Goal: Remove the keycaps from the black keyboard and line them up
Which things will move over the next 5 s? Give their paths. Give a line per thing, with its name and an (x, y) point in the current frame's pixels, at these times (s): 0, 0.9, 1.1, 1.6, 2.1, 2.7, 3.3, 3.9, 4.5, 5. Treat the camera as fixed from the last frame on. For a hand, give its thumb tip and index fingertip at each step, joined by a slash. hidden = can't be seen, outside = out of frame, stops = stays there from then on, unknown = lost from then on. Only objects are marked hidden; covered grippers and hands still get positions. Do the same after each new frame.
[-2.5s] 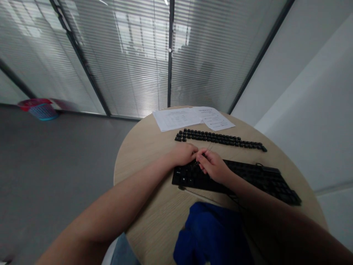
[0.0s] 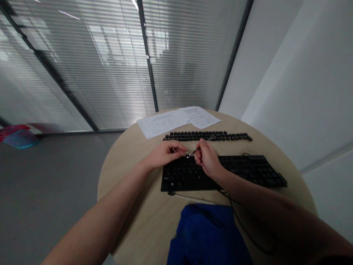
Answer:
black keycap: (186, 155) (182, 149) (173, 142) (170, 141) (171, 137) hidden hidden hidden hidden (176, 143)
left hand: (184, 154)/(186, 152) (182, 151)/(181, 150) (174, 146)/(173, 143) (170, 144)/(166, 142) (174, 136)/(172, 134) (175, 143)/(177, 141) (175, 145)/(177, 142) (174, 143)/(176, 139) (189, 152)/(186, 155) (193, 157)/(193, 160)
right hand: (200, 138)/(198, 147) (203, 134)/(200, 145) (202, 135)/(200, 146) (199, 136)/(198, 146) (198, 136)/(197, 146) (197, 139)/(196, 147) (195, 141)/(196, 148) (196, 141)/(196, 149) (198, 143)/(198, 150) (189, 153)/(193, 160)

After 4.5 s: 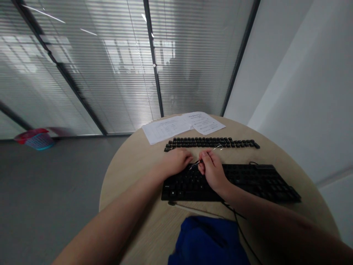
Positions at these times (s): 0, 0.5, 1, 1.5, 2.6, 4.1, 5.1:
wire keycap puller: (204, 157) (199, 162) (196, 165) (196, 165) (194, 169) (208, 150) (207, 151)
left hand: (192, 158)/(189, 162) (196, 164)/(196, 167) (194, 167)/(195, 168) (191, 162)/(187, 166) (192, 162)/(186, 166) (187, 155)/(187, 153) (183, 152)/(184, 149)
right hand: (201, 150)/(201, 158) (192, 161)/(195, 167) (188, 167)/(190, 171) (188, 168)/(191, 172) (187, 176)/(189, 178) (211, 140)/(208, 150) (204, 144)/(204, 151)

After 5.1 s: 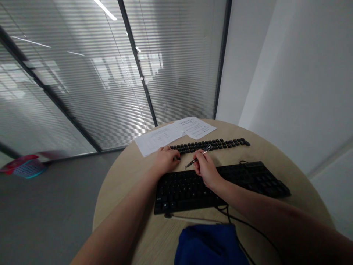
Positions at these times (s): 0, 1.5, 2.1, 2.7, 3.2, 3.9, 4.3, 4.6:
wire keycap puller: (198, 158) (198, 160) (201, 156) (190, 167) (189, 172) (187, 174) (185, 176) (185, 177)
black keyboard: (221, 186) (221, 186) (220, 186) (215, 187) stops
left hand: (178, 160)/(178, 158) (177, 159)/(177, 155) (189, 167)/(188, 168) (188, 171)/(188, 175) (188, 171)/(186, 174) stops
right hand: (194, 151)/(195, 158) (194, 152)/(195, 160) (201, 152)/(199, 156) (185, 169)/(186, 173) (184, 170)/(186, 180) (183, 176)/(185, 183) (181, 181)/(185, 186) (180, 185)/(185, 188)

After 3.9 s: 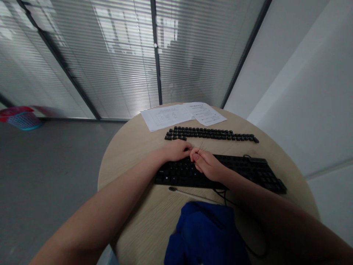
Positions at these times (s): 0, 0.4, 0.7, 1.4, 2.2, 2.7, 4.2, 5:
wire keycap puller: (196, 155) (194, 156) (193, 156) (193, 159) (192, 160) (196, 157) (211, 141) (212, 139)
black keycap: hidden hidden hidden hidden hidden hidden (198, 148) (178, 134)
left hand: (192, 152)/(189, 155) (191, 153)/(189, 156) (191, 153)/(189, 155) (191, 153)/(190, 155) (192, 152)/(189, 155) (191, 152)/(189, 156) (197, 152)/(200, 148) (180, 136)/(178, 134)
right hand: (192, 155)/(192, 162) (189, 160)/(192, 165) (187, 163)/(191, 166) (186, 166)/(189, 168) (185, 168)/(188, 169) (191, 161)/(192, 165) (215, 131)/(209, 140) (217, 132)/(211, 138)

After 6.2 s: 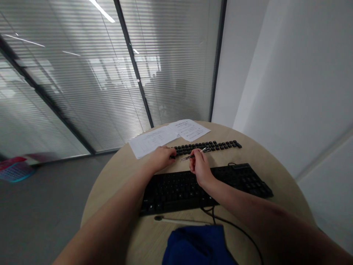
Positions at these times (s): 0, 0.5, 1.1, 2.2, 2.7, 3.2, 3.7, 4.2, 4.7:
wire keycap puller: (194, 155) (192, 156) (192, 157) (190, 162) (181, 172) (180, 175) (180, 178) (179, 178) (177, 180)
left hand: (173, 160)/(174, 157) (175, 161)/(176, 158) (175, 160)/(175, 159) (183, 171)/(180, 173) (183, 173)/(182, 175) (179, 177)/(178, 178) stops
right hand: (193, 150)/(192, 155) (193, 151)/(191, 156) (192, 151)/(191, 156) (190, 154)/(189, 163) (175, 172)/(178, 179) (175, 173)/(178, 181) (175, 175)/(178, 183) (174, 182)/(178, 188) (172, 185)/(177, 189)

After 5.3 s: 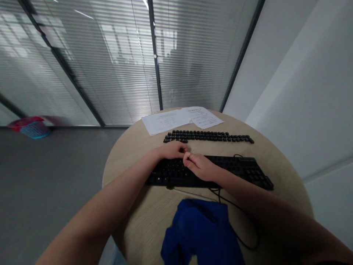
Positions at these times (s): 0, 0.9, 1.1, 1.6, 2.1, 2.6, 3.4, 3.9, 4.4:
wire keycap puller: (189, 158) (193, 158) (194, 156) (202, 145) (204, 144) (208, 146) (196, 142) (196, 145) (194, 142)
black keycap: hidden hidden (185, 165) (190, 152) (189, 150) (183, 139) (189, 142) (194, 147) (191, 143)
left hand: (186, 157)/(186, 156) (187, 157)/(186, 158) (187, 157)/(187, 157) (188, 156)/(193, 151) (189, 154)/(190, 151) (182, 142)/(182, 138) (187, 143)/(190, 140) (173, 146)/(173, 146) (169, 153)/(162, 153)
right hand: (183, 162)/(186, 166) (191, 156)/(191, 162) (197, 147)/(194, 156) (206, 135)/(202, 144) (206, 136)/(203, 143) (209, 138)/(204, 144) (190, 143)/(190, 142) (195, 148)/(195, 146) (192, 145)/(193, 143)

